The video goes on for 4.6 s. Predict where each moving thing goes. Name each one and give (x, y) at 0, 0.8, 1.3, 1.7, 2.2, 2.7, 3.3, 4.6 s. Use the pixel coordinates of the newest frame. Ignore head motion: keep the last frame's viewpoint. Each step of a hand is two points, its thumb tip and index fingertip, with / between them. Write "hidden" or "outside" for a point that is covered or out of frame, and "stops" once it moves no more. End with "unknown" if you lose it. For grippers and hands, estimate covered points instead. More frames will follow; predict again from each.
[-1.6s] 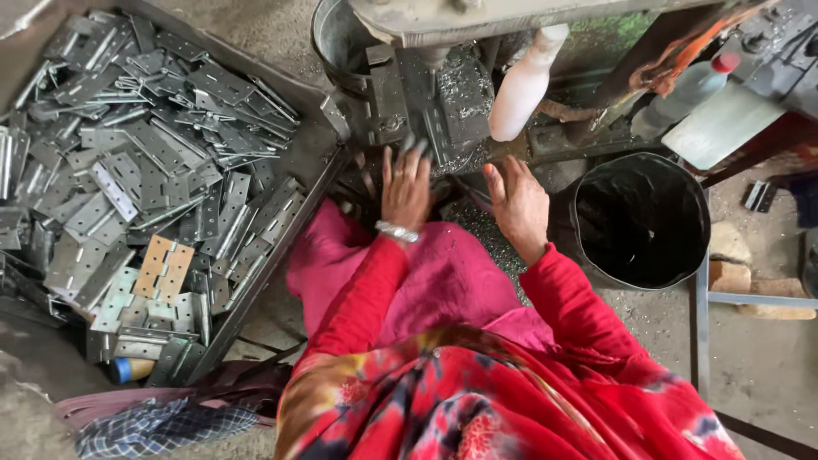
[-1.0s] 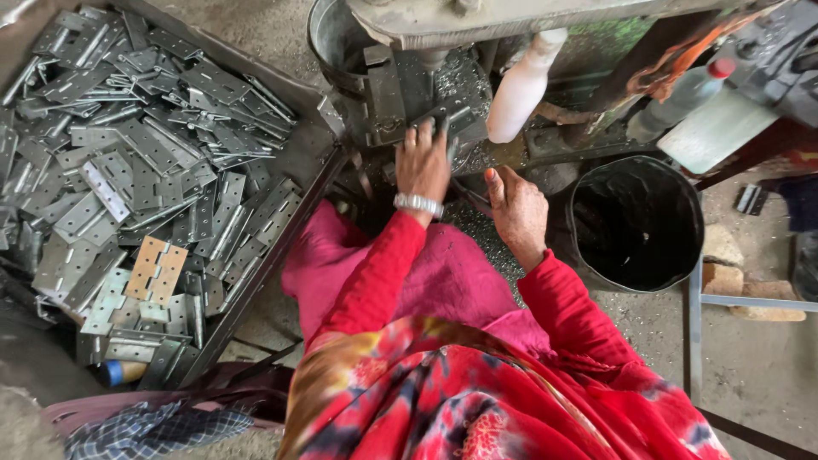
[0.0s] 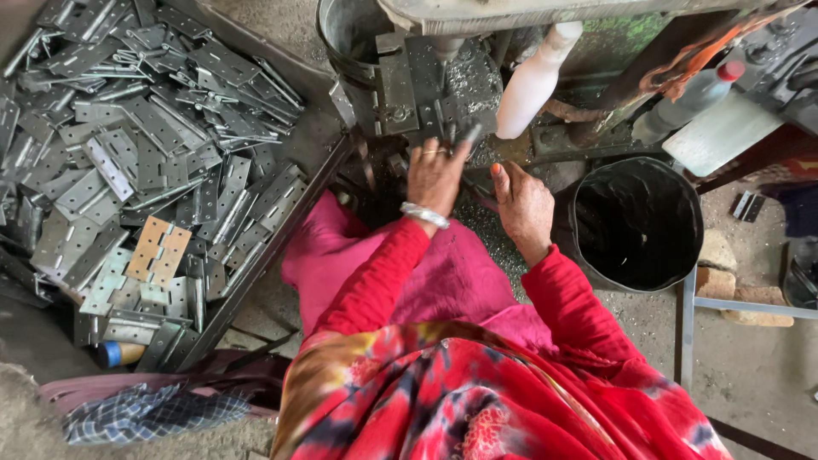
steel hinge: (449, 125) (429, 106) (428, 106) (418, 83) (424, 93) (421, 85) (419, 67) hidden
bent metal lever handle: (488, 199) (480, 199) (476, 205) (471, 193) (473, 199) (468, 200) (477, 187) (466, 174)
left hand: (455, 161)/(471, 129) (446, 126)/(426, 118) (434, 136)/(426, 130) (427, 119)/(421, 114) (429, 125)/(425, 107) (428, 122)/(425, 112) (425, 111)/(420, 105) (278, 180)/(270, 167)
right hand: (494, 169)/(503, 183) (487, 181)/(500, 191) (484, 204)/(497, 222) (481, 197)/(499, 221) (480, 196)/(493, 216) (480, 203)/(493, 224) (486, 193)/(502, 217) (477, 178)/(500, 177)

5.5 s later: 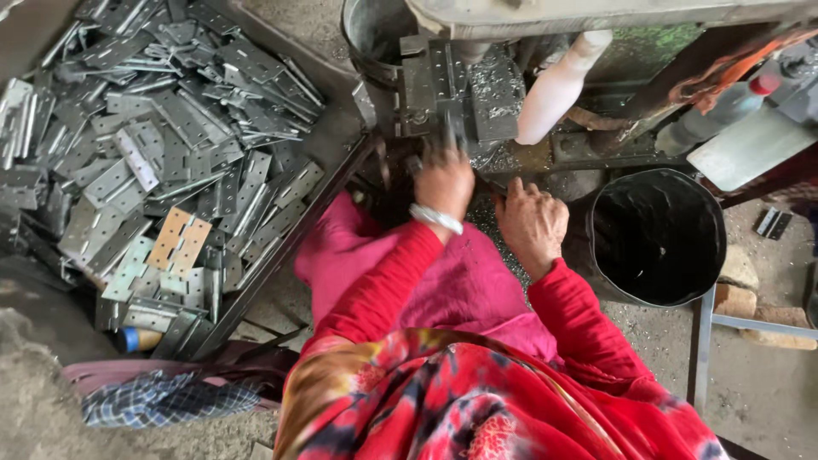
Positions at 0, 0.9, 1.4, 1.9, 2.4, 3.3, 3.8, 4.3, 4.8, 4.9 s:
steel hinge: (449, 125) (445, 96) (444, 87) (444, 85) (446, 68) (459, 100) (454, 110) stops
bent metal lever handle: (496, 192) (497, 215) (499, 206) (496, 202) (495, 199) (501, 201) (500, 194) (497, 213) stops
left hand: (458, 155)/(450, 148) (463, 137)/(447, 116) (465, 126)/(448, 108) (471, 122)/(443, 104) (483, 118)/(442, 91) (473, 121)/(470, 104) (461, 142)/(452, 127) (459, 131)/(451, 132) stops
right hand: (495, 197)/(516, 192) (494, 224)/(514, 232) (494, 212)/(515, 220) (499, 218)/(519, 226) (495, 224)/(511, 229) (503, 171)/(520, 177) (500, 174)/(518, 179) (495, 222)/(517, 231) (492, 219)/(510, 234) (494, 213)/(513, 229)

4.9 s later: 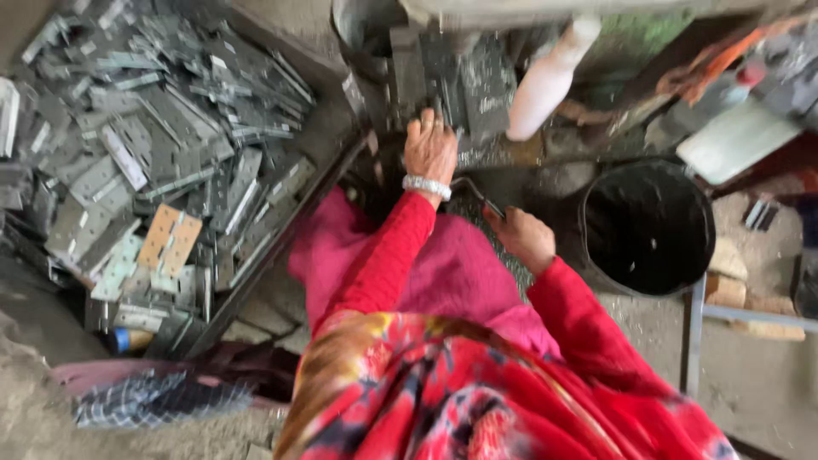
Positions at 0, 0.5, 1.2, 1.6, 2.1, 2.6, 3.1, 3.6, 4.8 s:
steel hinge: (442, 100) (439, 87) (427, 54) hidden hidden hidden hidden hidden hidden
steel hinge: hidden hidden hidden hidden (270, 154) (265, 138) (361, 119) (454, 116) (440, 87)
bent metal lever handle: (489, 206) (481, 199) (488, 205) (495, 190) (478, 190) (479, 185) (487, 174) (489, 174) (486, 196)
left hand: (449, 126)/(443, 125) (441, 117)/(438, 120) (469, 94)/(428, 77) (386, 185)/(384, 176) (290, 164)/(286, 155) (281, 153)/(252, 136) (344, 126)/(353, 114) (460, 144)/(452, 122) (455, 117)/(436, 97)
right hand: (488, 203)/(508, 219) (490, 207)/(511, 223) (490, 217)/(506, 223) (499, 168)/(520, 167) (481, 171)/(500, 171) (485, 178)/(501, 178) (493, 172)/(512, 170) (489, 177)/(509, 179) (496, 203)/(514, 224)

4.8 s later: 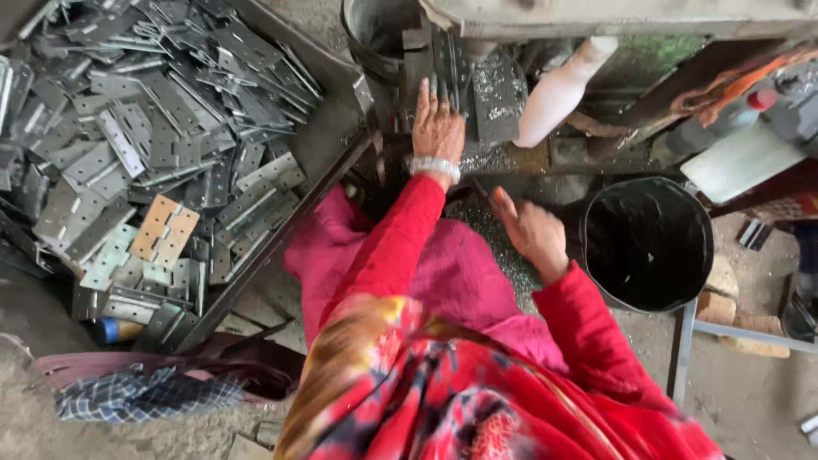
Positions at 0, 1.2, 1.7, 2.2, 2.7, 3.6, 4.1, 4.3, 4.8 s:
steel hinge: (450, 79) (458, 132) (448, 109) (448, 92) (439, 97) (449, 80) (452, 80) (447, 72) (442, 54)
left hand: (463, 111)/(445, 89) (458, 143)/(461, 130) (454, 142)/(439, 128) (458, 124)/(447, 111) (453, 130)/(445, 119) (451, 119)/(451, 104) (464, 131)/(447, 103) (475, 124)/(443, 97) (483, 113)/(441, 87)
right hand: (498, 203)/(514, 224) (503, 172)/(511, 182) (499, 174)/(510, 189) (493, 209)/(509, 224) (490, 213)/(503, 232) (495, 198)/(508, 226) (493, 209)/(506, 238) (505, 199)/(521, 221) (500, 208)/(506, 202)

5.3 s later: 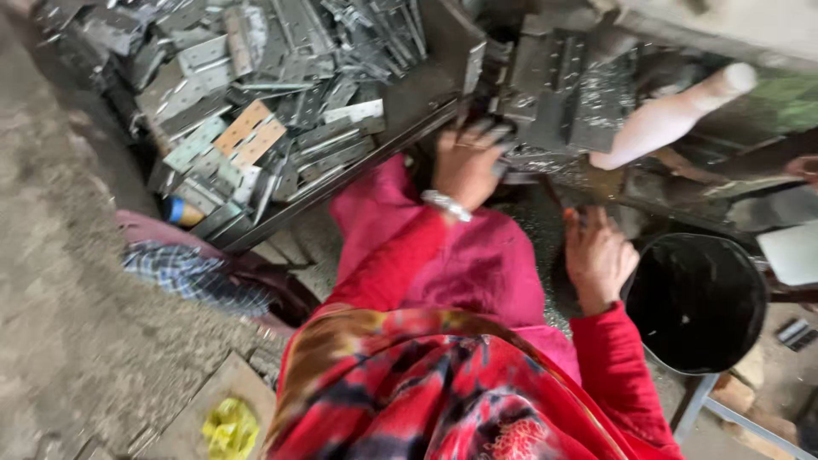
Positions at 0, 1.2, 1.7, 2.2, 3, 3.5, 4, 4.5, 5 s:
steel hinge: hidden (552, 113) (560, 105) (569, 83) (577, 71) (568, 75) (566, 80) (571, 69) (566, 63)
left hand: (498, 160)/(500, 142) (541, 143)/(558, 128) (571, 144)/(552, 115) (562, 124)/(557, 106) (585, 116)/(565, 99) (574, 125)/(561, 97) (577, 142)/(553, 112) (589, 132)/(560, 89) (582, 134)/(555, 84)
right hand: (569, 212)/(589, 221) (573, 207)/(596, 218) (565, 213)/(591, 229) (570, 211)/(591, 231) (575, 214)/(581, 248) (573, 216)/(573, 248) (570, 217)/(571, 249) (570, 215)/(570, 244) (570, 214)/(582, 229)

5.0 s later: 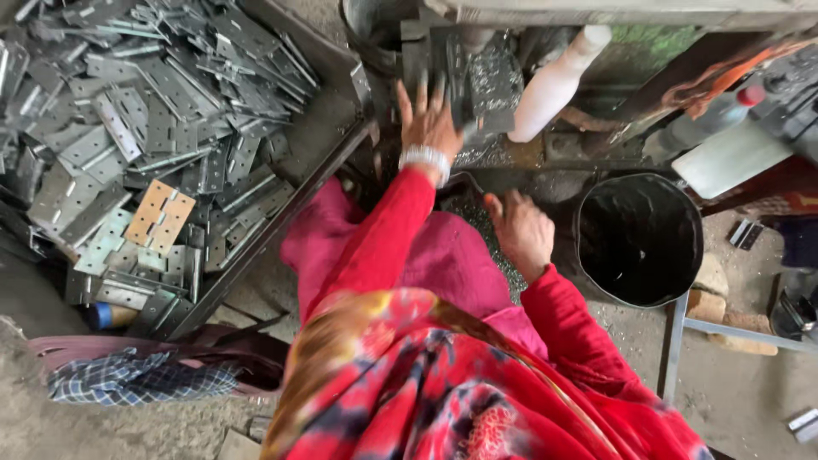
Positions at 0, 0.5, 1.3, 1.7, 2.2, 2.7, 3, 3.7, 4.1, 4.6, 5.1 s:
steel hinge: (446, 64) (476, 85) (453, 101) (450, 95) (452, 80) (444, 67) (451, 94) hidden hidden hidden hidden
steel hinge: hidden hidden hidden hidden hidden hidden hidden (244, 90) (274, 95) (443, 122) (454, 89)
left hand: (481, 123)/(443, 84) (487, 109)/(493, 90) (458, 126)/(449, 108) (467, 120)/(451, 116) (460, 109)/(452, 107) (478, 110)/(440, 93) (474, 128)/(445, 111) (279, 104)/(272, 94) (292, 111)/(294, 99) (446, 147)/(436, 126) (461, 127)/(452, 116)
right hand: (494, 198)/(510, 207) (505, 172)/(512, 180) (504, 192)/(515, 202) (503, 193)/(519, 218) (503, 203)/(516, 222) (498, 202)/(515, 228) (497, 205)/(508, 220) (509, 181)/(516, 188) (508, 182)/(519, 194) (504, 182)/(517, 193) (488, 191)/(510, 190)

